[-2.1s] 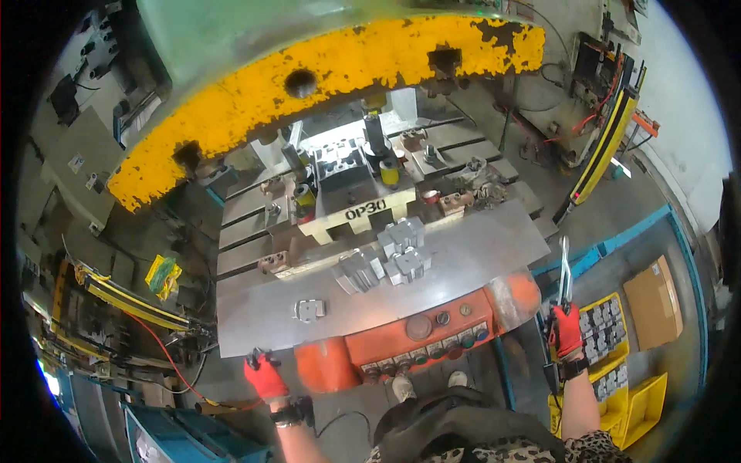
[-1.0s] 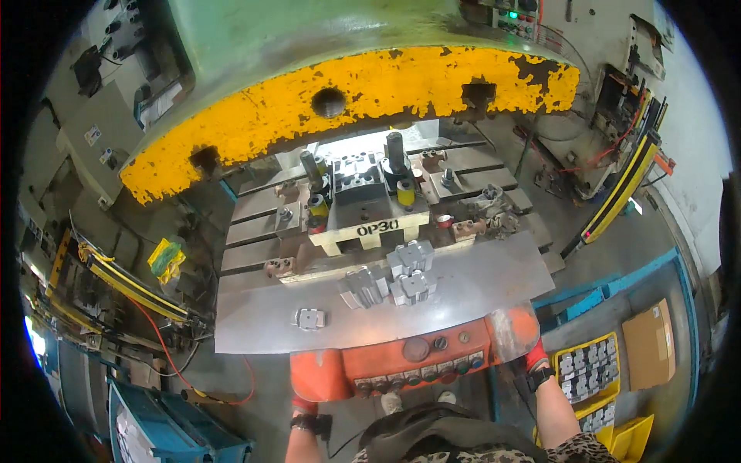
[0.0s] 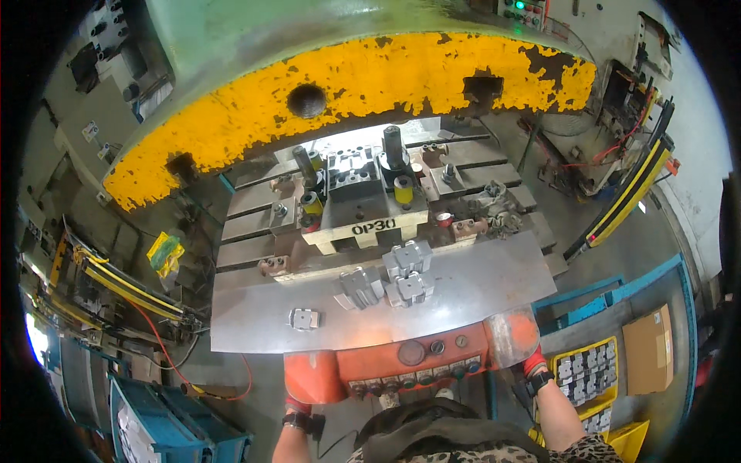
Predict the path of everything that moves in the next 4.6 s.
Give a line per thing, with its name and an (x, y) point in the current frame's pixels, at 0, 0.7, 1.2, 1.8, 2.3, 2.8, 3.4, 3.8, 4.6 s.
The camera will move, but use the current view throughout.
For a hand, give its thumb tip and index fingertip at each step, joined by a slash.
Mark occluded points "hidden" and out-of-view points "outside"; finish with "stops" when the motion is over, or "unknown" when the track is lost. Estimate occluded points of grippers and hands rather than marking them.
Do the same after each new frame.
long metal tongs: hidden hidden hidden (549, 353) (458, 314) (457, 317) (389, 192) (384, 186) (376, 183)
small stamped metal plate: (348, 163) (348, 163) (348, 163) (332, 205) (318, 243) (311, 316) stops
small stamped metal plate: (410, 286) (410, 286) (410, 286) (410, 286) (410, 286) (408, 286) (357, 165) (354, 161) (351, 162)
left hand: (293, 371)/(302, 362) (294, 374)/(303, 368) (283, 268)/(273, 263) (373, 151)/(352, 152) (329, 250)/(302, 226) (318, 323)/(293, 305) (318, 327)/(285, 300) (290, 333)/(260, 310) (279, 339)/(253, 321)
right hand: (511, 338)/(510, 328) (515, 338)/(512, 328) (522, 340)/(522, 331) (519, 394)/(531, 383) (471, 357)/(477, 330) (472, 363)/(478, 340) (388, 218)/(396, 219) (382, 213)/(394, 212) (389, 217)/(392, 215)

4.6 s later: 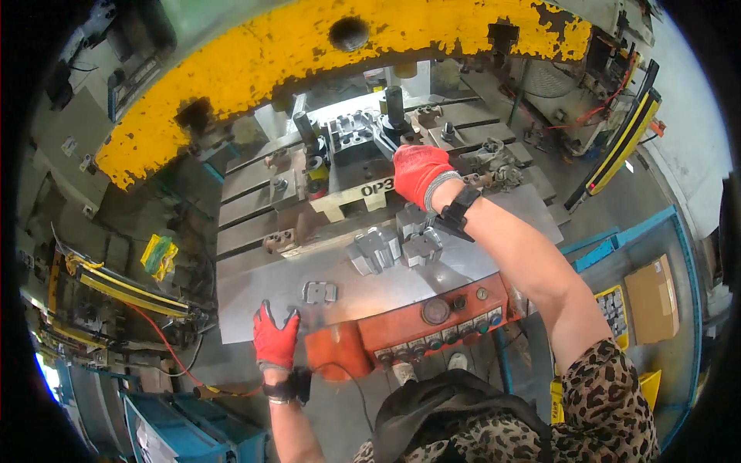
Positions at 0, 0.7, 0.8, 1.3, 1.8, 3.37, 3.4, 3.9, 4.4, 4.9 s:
long metal tongs: (383, 140) (382, 130) (381, 130) (583, 289) hidden (555, 311) (557, 313) (533, 281) (470, 264) (477, 257)
small stamped metal plate: (348, 127) (347, 127) (347, 127) (347, 127) (347, 127) (347, 127) (347, 127) (338, 145) (326, 171) (322, 289)
small stamped metal plate: (421, 247) (421, 247) (421, 247) (421, 247) (421, 247) (421, 247) (421, 247) (421, 247) (421, 247) (416, 227)
left hand: (296, 317)/(265, 303) (292, 323)/(266, 312) (291, 325)/(266, 314) (313, 369)/(311, 363) (317, 344)/(324, 339) (355, 129)/(325, 133) (359, 123)/(330, 128) (372, 114)/(348, 111) (335, 176)/(304, 165) (332, 291)/(303, 281)
right hand: (400, 172)/(402, 171) (408, 146)/(408, 143) (410, 145)/(409, 143) (561, 317)/(568, 309) (531, 295)/(526, 291) (540, 331)/(542, 328) (542, 337)/(546, 332) (532, 333)/(544, 312) (480, 303)/(484, 287) (495, 298)/(494, 300)

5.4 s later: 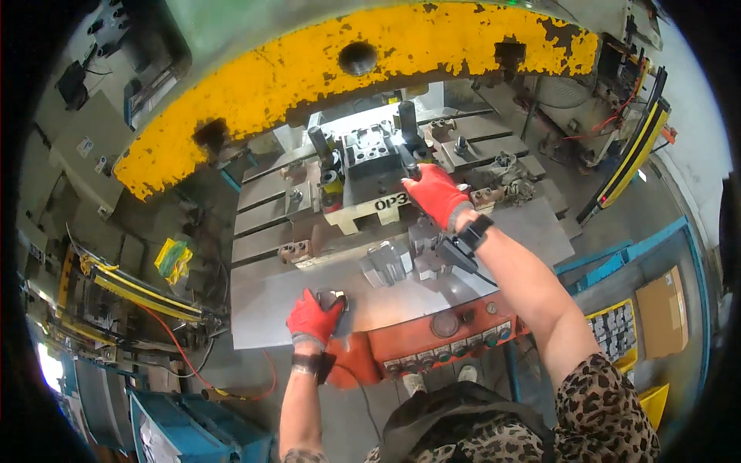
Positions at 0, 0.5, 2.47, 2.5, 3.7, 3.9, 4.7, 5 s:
long metal tongs: (405, 156) (392, 151) hidden hidden (543, 280) (478, 276) (449, 207) (396, 158)
small stamped metal plate: (368, 142) (360, 141) hidden hidden (353, 148) (317, 237) (330, 301) (328, 302)
small stamped metal plate: hidden hidden (435, 256) (435, 256) (435, 256) (435, 256) (387, 166) (360, 141)
left hand: (335, 307)/(307, 302) (310, 318)/(281, 307) (321, 362)/(332, 363) (324, 359)/(333, 362) (360, 147)/(330, 150) (332, 240)/(307, 240) (336, 300)/(309, 297) (326, 304)/(295, 295)
right hand: (398, 183)/(410, 183) (392, 178)/(401, 179) (530, 302)/(528, 295) (532, 302)/(531, 296) (536, 334)/(543, 313) (499, 324)/(504, 297) (454, 242)/(455, 245) (392, 185)/(404, 186)

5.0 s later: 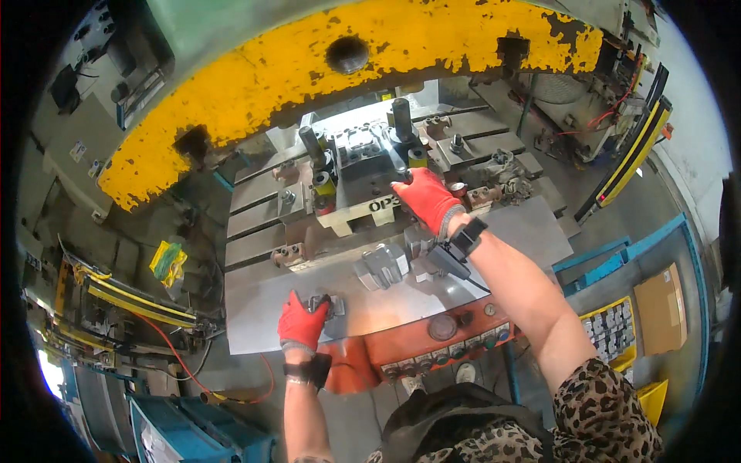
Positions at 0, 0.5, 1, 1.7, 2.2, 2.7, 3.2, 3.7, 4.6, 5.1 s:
long metal tongs: (395, 157) (386, 158) (579, 265) hidden hidden hidden (556, 330) (568, 293) (485, 274) (483, 229)
small stamped metal plate: (358, 140) (350, 142) (359, 140) (359, 140) (359, 140) (359, 140) hidden hidden (323, 306) (332, 305)
small stamped metal plate: hidden (431, 259) (431, 259) (431, 259) (431, 259) (431, 259) (431, 259) (431, 259) (431, 259) (420, 199)
left hand: (324, 306)/(294, 297) (305, 315)/(277, 304) (295, 374)/(287, 370) (366, 259)/(356, 261) (349, 301)/(338, 308) (301, 251)/(281, 251) (360, 126)/(346, 127) (368, 140)/(353, 136) (327, 306)/(305, 308) (335, 325)/(314, 282)
right hand: (390, 186)/(403, 186) (403, 185)/(411, 183) (560, 306)/(568, 293) (528, 308)/(528, 308) (528, 306)/(528, 306) (542, 310)/(539, 307) (535, 356)/(542, 360) (550, 338)/(555, 330) (503, 321)/(504, 297) (498, 277)/(494, 267)

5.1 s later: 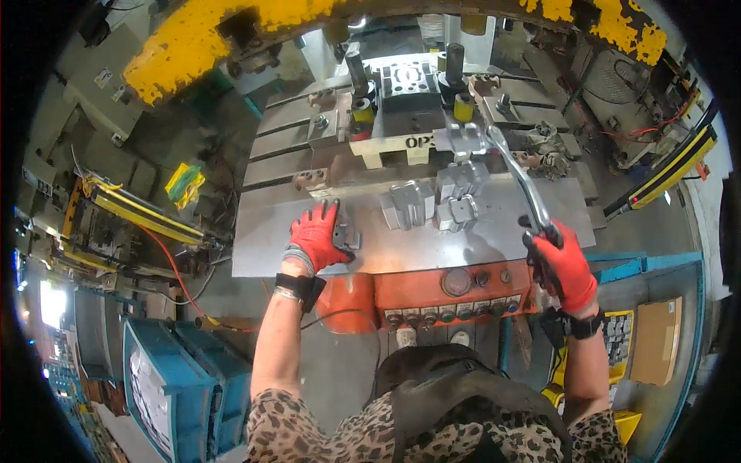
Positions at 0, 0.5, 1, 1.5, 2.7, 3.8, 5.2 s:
long metal tongs: (522, 185) (443, 93) (433, 87) (497, 140) hidden (578, 313) (513, 251)
small stamped metal plate: (462, 140) (405, 72) (400, 71) (401, 74) hidden hidden (347, 230)
left hand: (345, 258)/(332, 210) (342, 248)/(341, 231) (341, 257)/(342, 219) (296, 278)/(272, 244) (334, 320)/(324, 319) (420, 69)/(396, 69) (356, 223)/(327, 208)
right hand: (529, 239)/(525, 229) (441, 116)/(445, 126) (424, 113)/(440, 119) (508, 182)/(516, 165) (542, 280)/(540, 274) (549, 344)/(559, 338) (524, 311)/(523, 287)

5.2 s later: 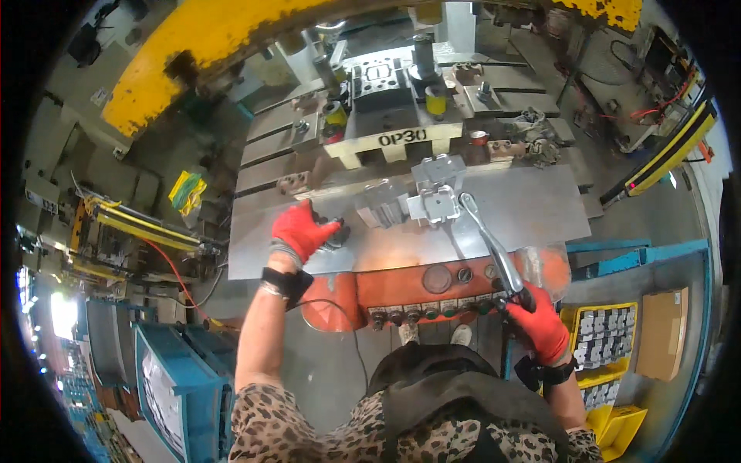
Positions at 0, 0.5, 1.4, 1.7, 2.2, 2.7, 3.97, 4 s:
long metal tongs: (494, 248) (489, 201) (405, 91) (408, 89) (589, 290) hidden (572, 302) (571, 305)
small stamped metal plate: (437, 205) (431, 161) (379, 77) (380, 76) stops
left hand: (339, 224)/(312, 210) (323, 258)/(319, 212) (327, 264)/(309, 221) (306, 268)/(287, 234) (320, 317)/(318, 308) (331, 305)/(327, 303) (384, 73)/(356, 76) (390, 69)/(363, 73)
right hand: (506, 310)/(506, 284) (500, 262)/(497, 247) (399, 116)/(414, 127) (416, 125)/(426, 123) (565, 307)/(573, 301) (541, 280)/(542, 271) (552, 325)/(560, 319) (551, 330)/(559, 325)

